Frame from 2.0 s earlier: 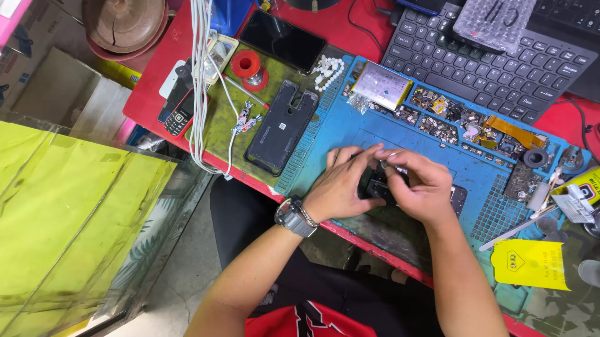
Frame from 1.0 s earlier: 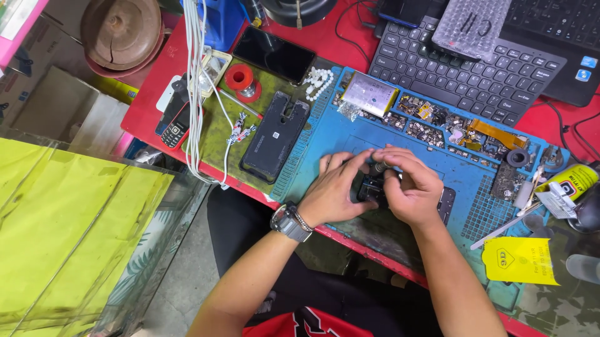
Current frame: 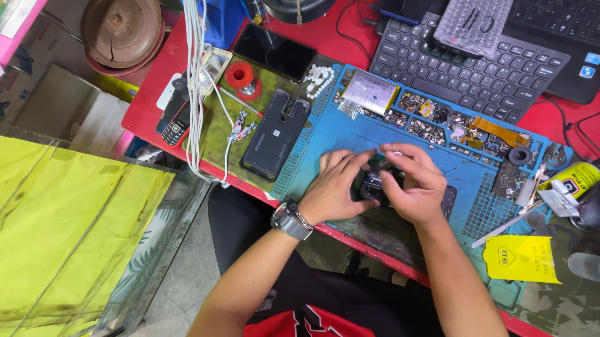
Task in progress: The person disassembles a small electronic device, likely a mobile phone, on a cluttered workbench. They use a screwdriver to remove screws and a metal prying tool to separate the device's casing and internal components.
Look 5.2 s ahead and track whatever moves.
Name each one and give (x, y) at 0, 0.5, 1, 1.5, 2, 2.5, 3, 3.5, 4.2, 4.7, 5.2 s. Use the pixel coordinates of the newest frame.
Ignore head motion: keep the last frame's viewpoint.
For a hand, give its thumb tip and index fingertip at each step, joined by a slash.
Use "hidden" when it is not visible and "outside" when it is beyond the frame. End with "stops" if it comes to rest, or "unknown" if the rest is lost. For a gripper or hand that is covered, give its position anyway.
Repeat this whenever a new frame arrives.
silver precision screwdriver: (384, 161) (386, 162) (389, 161) (390, 168) (381, 165) (387, 166) (399, 154) (397, 149) (350, 154) (340, 151) (340, 149)
left hand: (376, 206)/(374, 151) (366, 180)/(367, 174) (361, 170)/(358, 168) (366, 152)/(373, 147) (354, 179)/(370, 171) (363, 182)/(373, 172) (369, 177)/(369, 173) (361, 147)/(366, 143) (363, 163)/(367, 156) (356, 158)/(354, 152) (356, 155)/(353, 153)
right hand: (379, 170)/(388, 154) (389, 163)/(401, 143) (384, 163)/(392, 146) (377, 175)/(386, 157) (379, 165)/(386, 154) (385, 165)/(391, 155) (402, 153)/(416, 132) (397, 150)/(411, 129) (402, 149)/(410, 123) (380, 177)/(375, 164) (377, 177)/(372, 165)

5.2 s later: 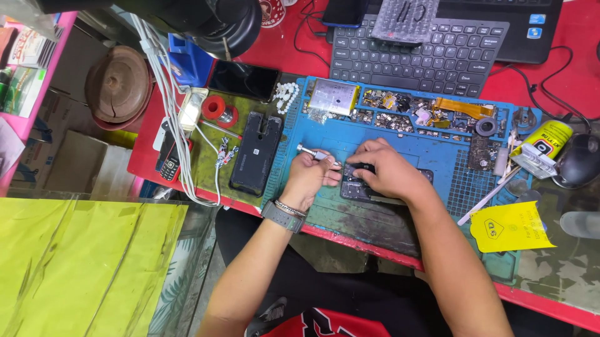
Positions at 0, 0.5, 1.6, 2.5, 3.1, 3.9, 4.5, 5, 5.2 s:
silver precision screwdriver: (317, 154) (319, 150) (323, 165) (324, 168) (318, 162) (300, 164) (326, 209) (318, 207) (315, 206)
metal tweezers: (487, 198) (487, 198) (487, 198) (487, 198) (487, 198) (487, 198) (516, 185) (499, 193) (450, 204)
yellow paper sheet: (508, 227) (508, 227) (508, 227) (508, 227) (508, 227) (508, 227) (508, 227) (507, 242) (513, 236)
left hand: (332, 157)/(330, 156) (334, 151)/(334, 149) (339, 166)/(335, 163) (338, 171)/(335, 165) (331, 161)/(328, 160) (315, 168)/(313, 161) (308, 216)/(314, 203) (340, 218)/(343, 176) (348, 210)/(354, 165)
right hand: (354, 174)/(348, 163) (354, 177)/(348, 164) (359, 177)/(349, 167) (357, 181)/(350, 168) (356, 181)/(348, 168) (351, 187)/(348, 167) (501, 196)/(512, 216) (508, 187)/(502, 194) (462, 212)/(455, 207)

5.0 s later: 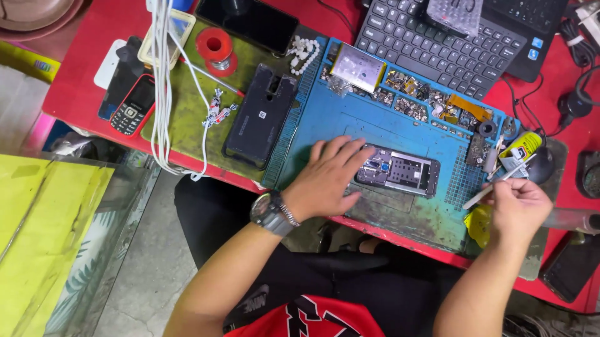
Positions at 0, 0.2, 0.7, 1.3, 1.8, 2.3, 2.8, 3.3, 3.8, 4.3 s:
opened black smartphone: (396, 171) (396, 171) (402, 194) stops
silver precision screwdriver: (331, 182) (328, 181) (320, 178) stops
metal tweezers: (497, 183) (460, 188) (392, 224) (385, 240) (378, 238) (365, 241) (366, 240) (363, 239) (373, 244) (459, 189)
small black phone part: hidden hidden hidden hidden hidden hidden hidden hidden (389, 205) (366, 127)
left hand: (360, 196)/(373, 151) (366, 187)/(383, 142) (386, 227)/(375, 181) (388, 237)/(378, 191) (382, 231)/(379, 193) (363, 211)/(379, 201) (358, 211)/(378, 203) (366, 211)/(380, 203) (378, 201)/(380, 198) (353, 129)/(356, 130)
right hand: (498, 178)/(496, 183) (463, 196)/(461, 192) (391, 234)/(392, 229) (388, 247)/(385, 253) (380, 249)/(380, 251) (363, 250)/(366, 249) (365, 249)/(366, 250) (362, 248)/(365, 248) (373, 255)/(375, 249) (457, 196)/(455, 194)

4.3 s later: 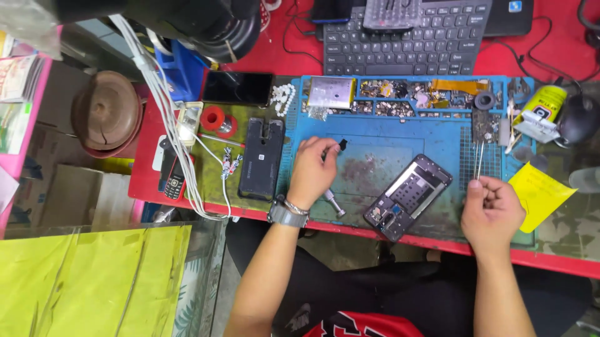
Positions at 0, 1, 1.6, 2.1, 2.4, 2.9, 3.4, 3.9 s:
opened black smartphone: (408, 198) (408, 198) (408, 198) (408, 198) (408, 198) (408, 198) (412, 200) (393, 184)
silver precision screwdriver: (331, 199) (328, 203) (380, 228) (435, 205) (443, 205) (450, 193) (457, 193) (463, 191)
small black phone part: (342, 144) (327, 134) stops
left hand: (333, 149)/(339, 148) (333, 212)/(332, 197) (370, 236)/(373, 225) (425, 216)/(427, 206) (435, 213)/(436, 200) (327, 134)/(327, 132) (415, 255)/(386, 201) (369, 217)/(371, 164)
right hand: (477, 182)/(477, 181) (477, 184)/(479, 185) (475, 189)/(484, 171) (451, 202)/(454, 188) (452, 206)/(453, 197) (466, 193)/(468, 191) (471, 196)/(475, 193) (476, 193)/(477, 189)

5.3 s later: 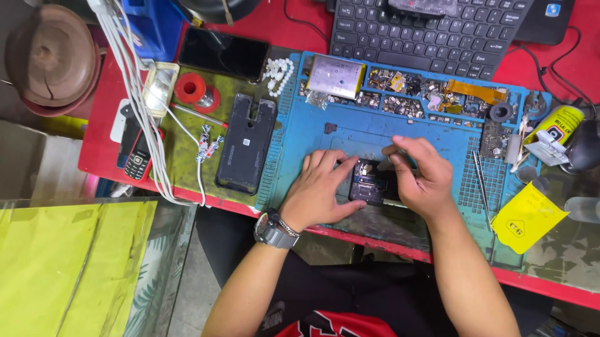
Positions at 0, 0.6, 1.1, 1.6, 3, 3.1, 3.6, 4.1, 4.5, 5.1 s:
silver precision screwdriver: (388, 157) (388, 157) (388, 159) (392, 162) (383, 156) (380, 158) (371, 164) (367, 169) (357, 183) (361, 182)
left hand: (361, 208)/(356, 161) (362, 207)/(357, 161) (361, 207)/(361, 163) (361, 208)/(362, 164) (327, 160)/(326, 157) (327, 159)/(327, 157) (324, 158)/(326, 154) (319, 160)/(326, 152) (325, 159)/(327, 154) (328, 150)/(326, 146)
right hand: (392, 155)/(394, 140) (385, 162)/(384, 148) (392, 160)/(386, 149) (393, 164)/(392, 147) (384, 159)/(395, 131) (381, 162)/(391, 135) (370, 169)/(377, 143) (365, 172)/(367, 155) (350, 191)/(351, 190) (355, 184)/(355, 181)

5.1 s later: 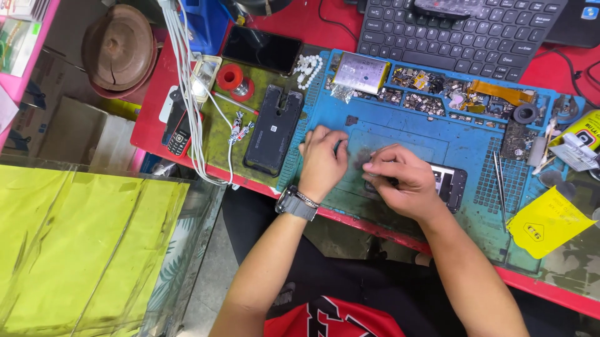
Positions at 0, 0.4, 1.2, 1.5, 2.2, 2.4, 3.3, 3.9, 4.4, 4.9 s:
silver precision screwdriver: (372, 168) (378, 168) (378, 167) (375, 172) (384, 161) (382, 161) (379, 164) (377, 168) (370, 185) (374, 179)
left hand: (346, 142)/(345, 139) (350, 141)/(347, 143) (359, 200)/(366, 182) (363, 192)/(364, 171) (361, 172)/(362, 169) (355, 141)/(357, 137) (354, 136)/(361, 129) (364, 198)/(372, 183) stops
right hand: (367, 172)/(366, 167) (376, 170)/(374, 158) (376, 166)/(374, 156) (372, 172)/(378, 157) (382, 162)/(386, 146) (378, 166)/(381, 149) (379, 169)/(378, 156) (377, 172)/(376, 158) (365, 191)/(367, 181) (372, 184)/(373, 173)

